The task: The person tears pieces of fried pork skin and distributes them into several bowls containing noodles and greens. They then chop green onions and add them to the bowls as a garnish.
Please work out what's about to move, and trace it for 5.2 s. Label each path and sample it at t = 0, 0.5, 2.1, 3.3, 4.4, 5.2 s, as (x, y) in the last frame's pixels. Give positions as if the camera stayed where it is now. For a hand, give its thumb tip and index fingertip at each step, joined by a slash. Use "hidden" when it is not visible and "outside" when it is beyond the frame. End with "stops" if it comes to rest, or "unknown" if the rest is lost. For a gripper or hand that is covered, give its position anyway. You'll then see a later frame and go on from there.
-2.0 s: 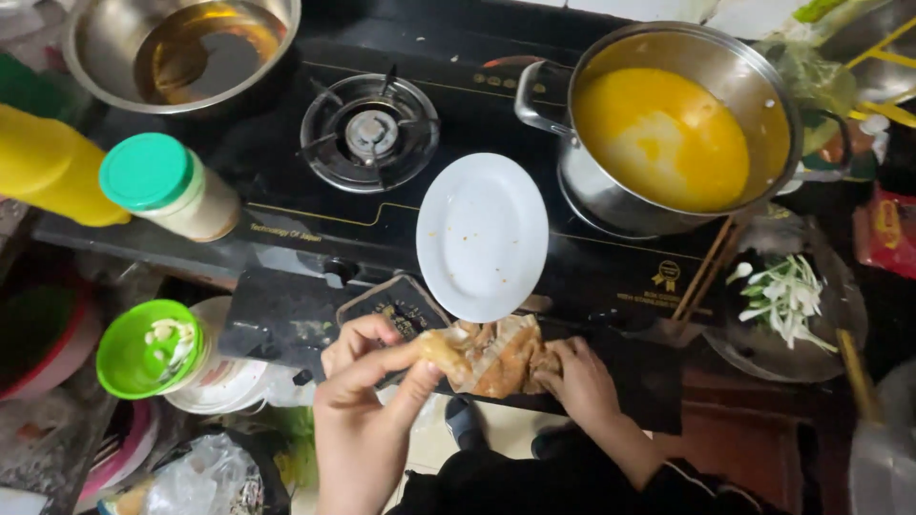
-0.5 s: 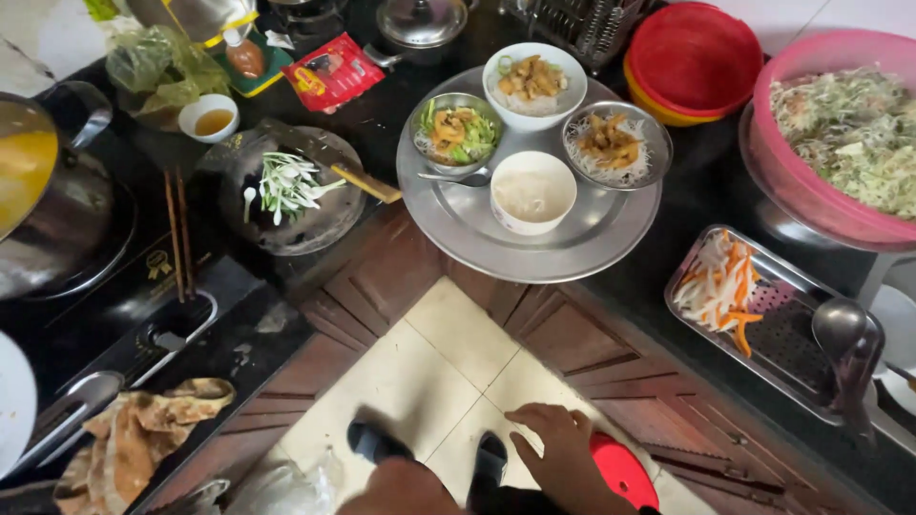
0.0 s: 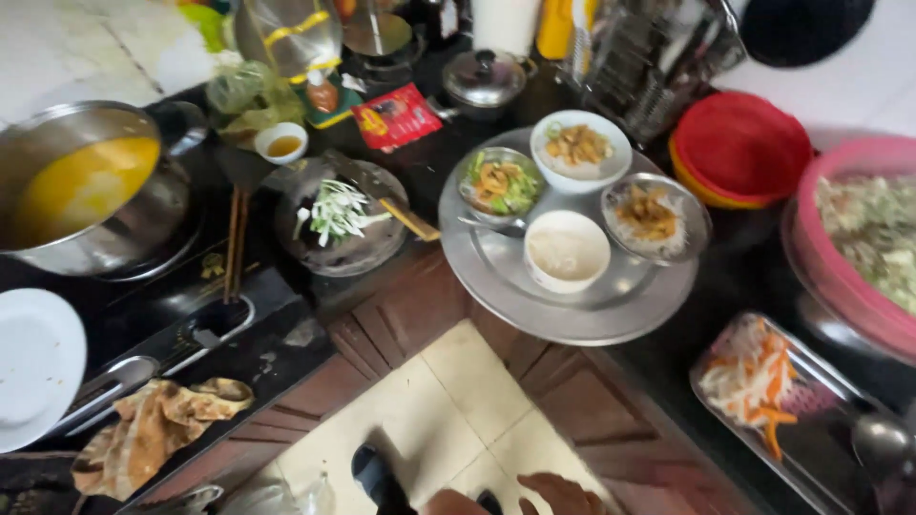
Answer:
cleaver with wooden handle: (384, 199) (384, 199) (384, 199) (408, 192) (385, 197) (415, 186)
bunch of sliced white scallion stems: (341, 210) (341, 210) (341, 210) (340, 204) (341, 209) (363, 141)
right hand: (525, 498)/(518, 477) (454, 456)/(453, 437) (340, 312)/(344, 303) (439, 209)/(437, 218) (413, 197)/(409, 209) (441, 193)/(432, 200)

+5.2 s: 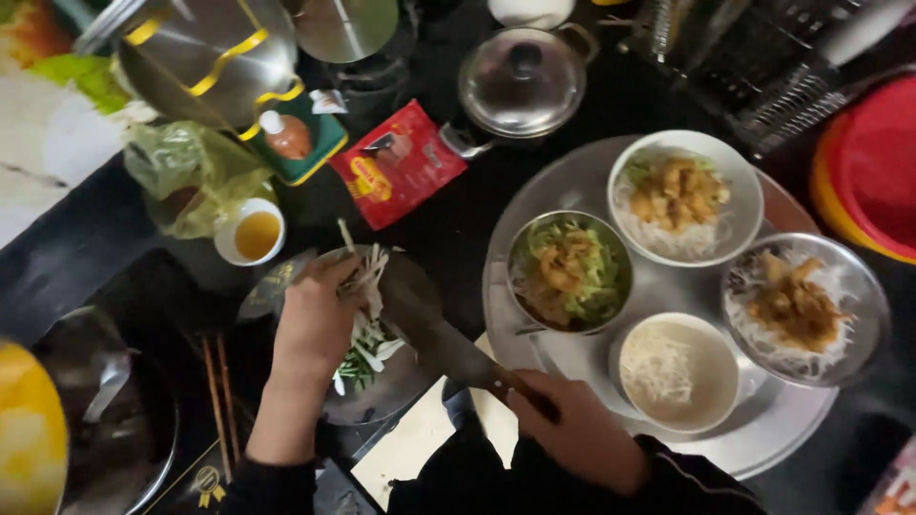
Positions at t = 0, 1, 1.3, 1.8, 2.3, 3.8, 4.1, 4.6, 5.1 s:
cleaver with wooden handle: (461, 355) (651, 355) (666, 362) (658, 365) (662, 373) (683, 375) (681, 372) (686, 352) (664, 350)
bunch of sliced white scallion stems: (366, 278) (585, 255) (599, 256) (586, 256) (575, 266) (562, 256) (579, 256) (584, 270) (575, 271)
left hand: (360, 298)/(358, 259) (562, 259)/(583, 235) (572, 257)/(601, 247) (554, 251)/(576, 226) (553, 271)/(558, 238) (588, 284)/(604, 259) (601, 304)/(608, 268) (583, 269)/(584, 262) (428, 262)/(432, 237)
right hand: (510, 396)/(494, 392) (657, 423)/(639, 412) (675, 437)/(653, 435) (674, 449)/(663, 468) (674, 452)/(658, 466) (702, 456)/(685, 464) (697, 449)/(694, 426) (703, 444)/(707, 413) (695, 446)/(696, 439)

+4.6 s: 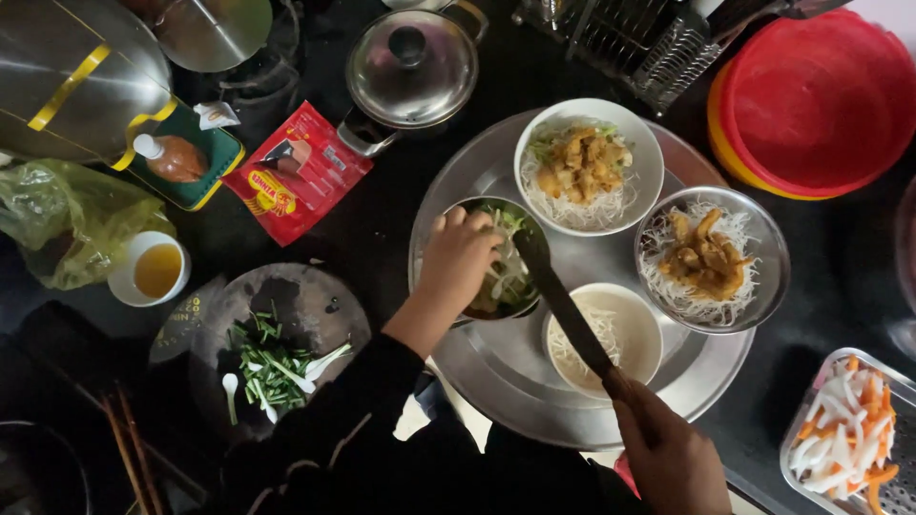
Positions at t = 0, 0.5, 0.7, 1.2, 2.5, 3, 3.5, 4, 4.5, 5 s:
cleaver with wooden handle: (580, 330) (562, 327) (456, 365) (437, 380) (341, 410) (329, 414) (450, 320) (642, 265) (666, 251) (675, 221)
bunch of chopped scallion greens with white pieces: (276, 372) (276, 372) (276, 372) (276, 372) (263, 364) (250, 356) (378, 231) (615, 160) (623, 169) (609, 169)
left hand: (496, 255)/(496, 247) (323, 277)/(322, 249) (227, 369)/(214, 349) (292, 422)/(219, 388) (292, 390)/(239, 358) (265, 388)/(219, 351) (390, 263)/(355, 194) (608, 193)/(599, 141) (611, 203)/(617, 141) (607, 191)/(616, 171)
right hand: (618, 414)/(622, 381) (606, 419)/(609, 411) (526, 430)/(521, 404) (489, 425)/(484, 402) (384, 429)/(382, 422) (381, 436)/(375, 431) (500, 385)/(486, 360) (656, 338)/(649, 312) (670, 337)/(692, 306) (673, 306)/(699, 272)

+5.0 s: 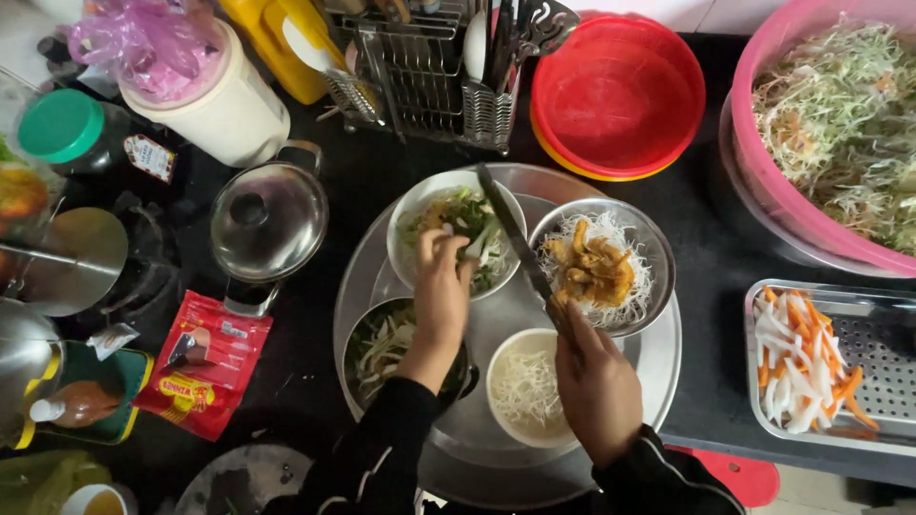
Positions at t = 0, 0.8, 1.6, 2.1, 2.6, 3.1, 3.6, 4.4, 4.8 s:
cleaver with wooden handle: (530, 267) (537, 307) (571, 325) (360, 504) outside outside outside outside outside
left hand: (469, 259)/(466, 242) (460, 267)/(490, 222) (325, 326)/(322, 290) outside outside outside outside outside outside
right hand: (563, 346)/(571, 303) (573, 384)/(566, 346) (597, 454)/(597, 435) outside/(435, 488) outside outside outside outside outside

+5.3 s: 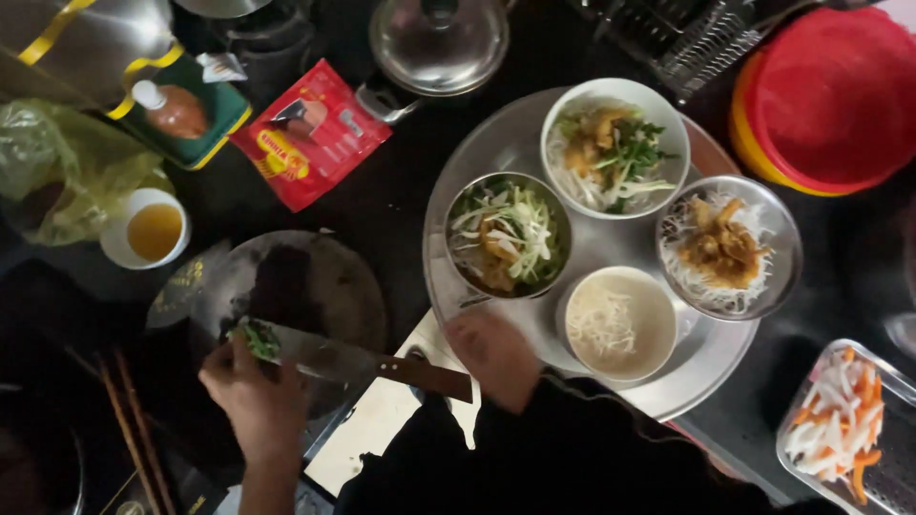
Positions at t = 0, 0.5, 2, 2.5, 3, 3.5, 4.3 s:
left hand: (294, 359)/(244, 332) (428, 350)/(406, 304) (409, 368)/(380, 325) (408, 368)/(377, 328) (410, 367)/(380, 325) (412, 371)/(379, 325) (403, 378)/(370, 337)
right hand: (454, 333)/(448, 333) (523, 237)/(531, 213) (688, 100)/(685, 106) (787, 15)/(787, 21) outside (663, 111)/(654, 106) (547, 173)/(550, 154)

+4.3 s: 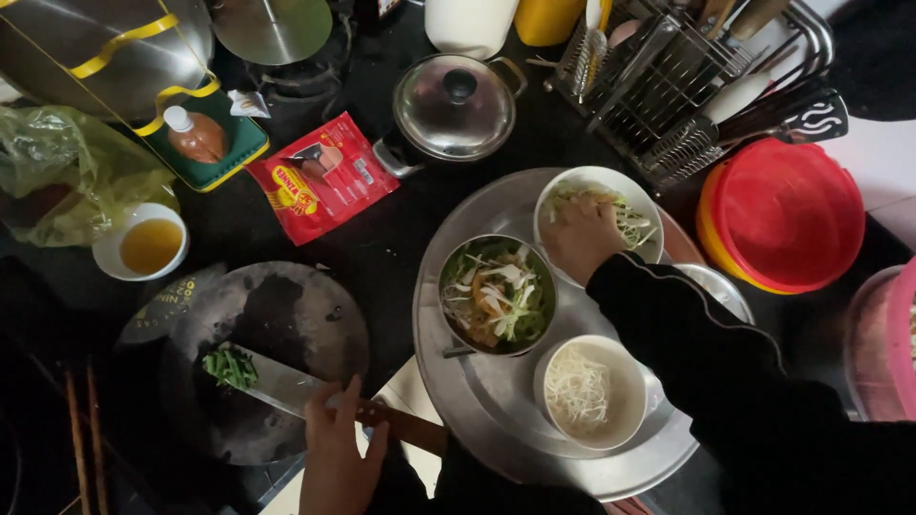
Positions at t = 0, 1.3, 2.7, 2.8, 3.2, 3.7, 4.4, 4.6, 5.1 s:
cleaver with wooden handle: (322, 398) (317, 403) (288, 416) (297, 417) (450, 395) (566, 380) (584, 406) (584, 406) (622, 401)
small bunch of chopped scallion greens: (230, 368) (230, 368) (222, 371) (231, 371) (389, 316) (526, 300) (533, 290) stops
left hand: (383, 426)/(356, 379) (378, 431)/(349, 385) (263, 380)/(207, 358) (263, 381)/(215, 358) (402, 339)/(377, 294) (509, 307)/(508, 273) (517, 336)/(559, 299) (511, 335)/(558, 293) (529, 322)/(532, 305)
right hand: (542, 245)/(546, 228) (646, 200)/(645, 205) (366, 445)/(362, 411) (375, 451)/(369, 413) (506, 474)/(509, 422) (589, 485)/(600, 437) (597, 504)/(609, 457) (601, 511)/(613, 461) (635, 512)/(650, 464)

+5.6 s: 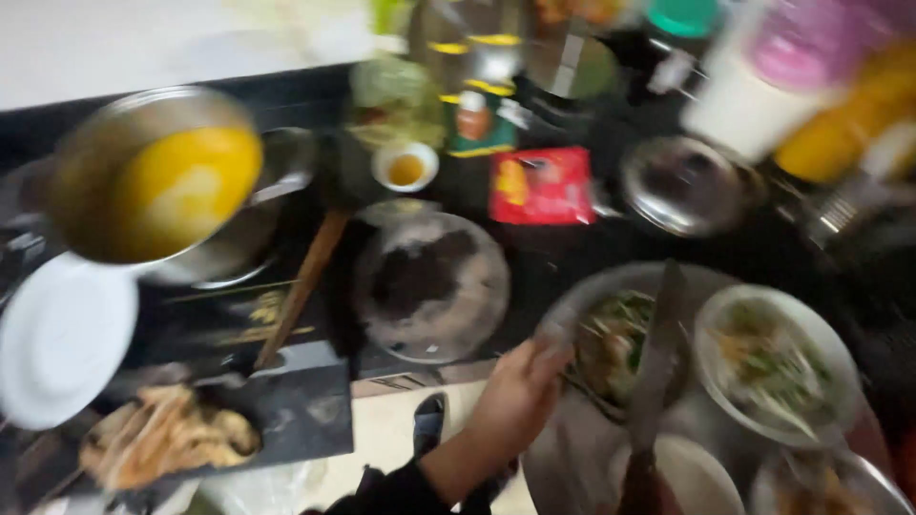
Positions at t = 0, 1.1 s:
cleaver with wooden handle: (651, 383) (352, 324)
left hand: (549, 383)/(568, 350) (110, 460)/(117, 435)
right hand: (607, 484)/(643, 461) (249, 410)/(245, 416)

